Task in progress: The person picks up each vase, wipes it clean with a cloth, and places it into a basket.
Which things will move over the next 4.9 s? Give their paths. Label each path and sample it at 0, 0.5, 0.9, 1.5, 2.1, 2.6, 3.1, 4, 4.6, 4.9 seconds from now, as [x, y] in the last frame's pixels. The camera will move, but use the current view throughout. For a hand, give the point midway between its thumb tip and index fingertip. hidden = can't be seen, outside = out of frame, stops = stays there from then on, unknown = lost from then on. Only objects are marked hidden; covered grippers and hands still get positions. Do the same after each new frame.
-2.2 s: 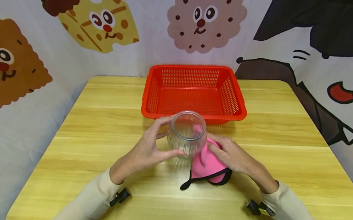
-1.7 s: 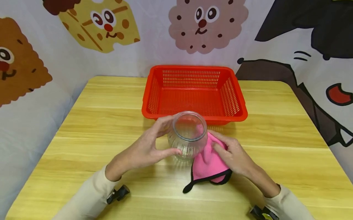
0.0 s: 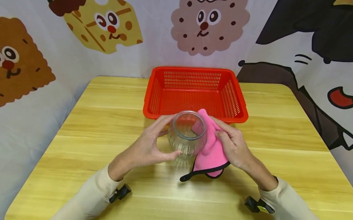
pink cloth with black trim: [211, 147] [211, 149] [209, 157] [208, 164] [206, 169] [219, 145] [212, 148] [211, 150] [209, 157] [209, 160]
right hand: [214, 123] [213, 125] [210, 132] [205, 139] [205, 145] [226, 124] [214, 125] [212, 124] [209, 132] [208, 134]

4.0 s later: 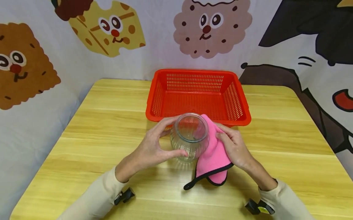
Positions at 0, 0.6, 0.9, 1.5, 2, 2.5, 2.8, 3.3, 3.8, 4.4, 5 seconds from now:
pink cloth with black trim: [213, 153] [211, 159] [211, 163] [209, 170] [214, 163] [216, 154] [215, 153] [214, 153] [212, 154] [210, 158] [209, 163]
right hand: [214, 127] [212, 134] [210, 137] [205, 146] [214, 138] [220, 128] [217, 127] [216, 127] [215, 128] [212, 131] [210, 136]

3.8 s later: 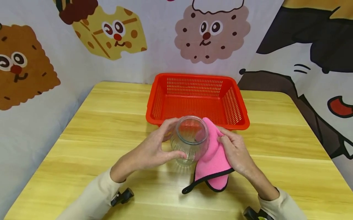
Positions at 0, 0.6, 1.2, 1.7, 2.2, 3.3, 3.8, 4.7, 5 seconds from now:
pink cloth with black trim: [213, 156] [210, 160] [209, 165] [207, 172] [208, 169] [212, 151] [211, 153] [210, 164] [209, 165]
left hand: [185, 139] [184, 138] [185, 138] [183, 136] [181, 133] [183, 140] [183, 139] stops
right hand: [215, 130] [213, 133] [210, 139] [205, 146] [210, 145] [216, 129] [212, 128] [210, 139] [210, 142]

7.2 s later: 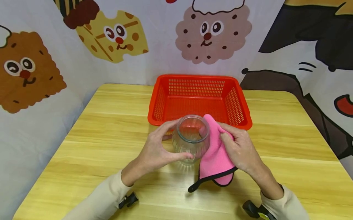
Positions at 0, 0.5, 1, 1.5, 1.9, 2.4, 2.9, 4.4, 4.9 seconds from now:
pink cloth with black trim: [216, 153] [216, 155] [214, 164] [212, 171] [211, 173] [222, 156] [217, 151] [215, 162] [211, 169]
right hand: [218, 128] [219, 129] [214, 141] [210, 146] [209, 154] [227, 133] [219, 126] [216, 136] [212, 146]

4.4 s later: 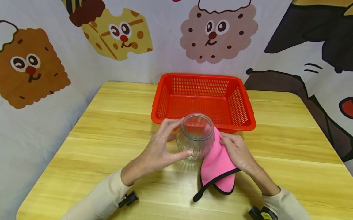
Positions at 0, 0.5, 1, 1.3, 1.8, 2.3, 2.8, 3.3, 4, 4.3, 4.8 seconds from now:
pink cloth with black trim: [217, 161] [214, 169] [213, 171] [225, 153] [220, 149] [220, 151] [219, 153] [216, 160] [214, 162] [214, 164] [215, 169]
left hand: [191, 137] [190, 136] [189, 136] [190, 135] [193, 137] [193, 137] [191, 137] [192, 135] [192, 129] [190, 128] [188, 125]
right hand: [219, 135] [215, 145] [214, 144] [232, 132] [225, 127] [226, 129] [225, 131] [219, 135] [219, 137] [219, 144] [217, 145]

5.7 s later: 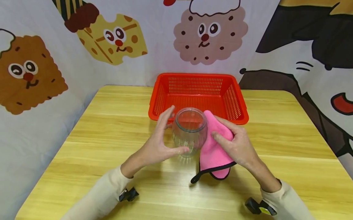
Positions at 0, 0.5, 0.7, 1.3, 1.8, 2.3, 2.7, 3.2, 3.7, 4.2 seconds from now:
pink cloth with black trim: [216, 147] [214, 146] [213, 148] [212, 159] [211, 164] [219, 150] [215, 148] [213, 156] [211, 162] [210, 165]
right hand: [213, 125] [213, 123] [213, 125] [210, 134] [207, 144] [218, 127] [215, 125] [212, 132] [208, 137] [208, 146]

